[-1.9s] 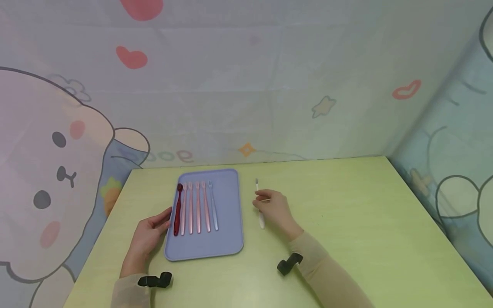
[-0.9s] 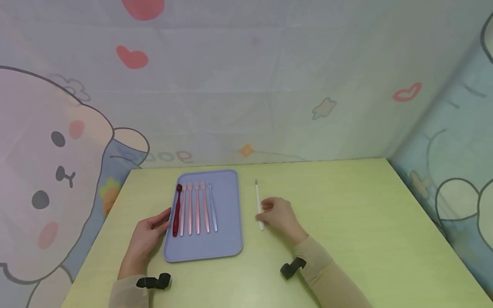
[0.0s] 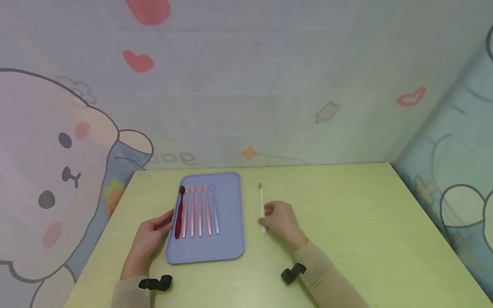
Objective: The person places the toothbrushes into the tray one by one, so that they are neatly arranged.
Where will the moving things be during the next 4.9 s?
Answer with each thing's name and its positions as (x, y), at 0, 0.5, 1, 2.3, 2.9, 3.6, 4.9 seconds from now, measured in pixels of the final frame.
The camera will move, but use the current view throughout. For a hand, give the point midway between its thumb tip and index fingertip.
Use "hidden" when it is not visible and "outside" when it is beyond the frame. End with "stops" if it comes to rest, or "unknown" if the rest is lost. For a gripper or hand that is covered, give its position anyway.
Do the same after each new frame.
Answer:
white toothbrush: (262, 209) (262, 208) (262, 208) (263, 207) (252, 205) (234, 209) (223, 207)
right hand: (259, 211) (259, 212) (260, 212) (260, 209) (251, 208) (234, 210) (223, 208)

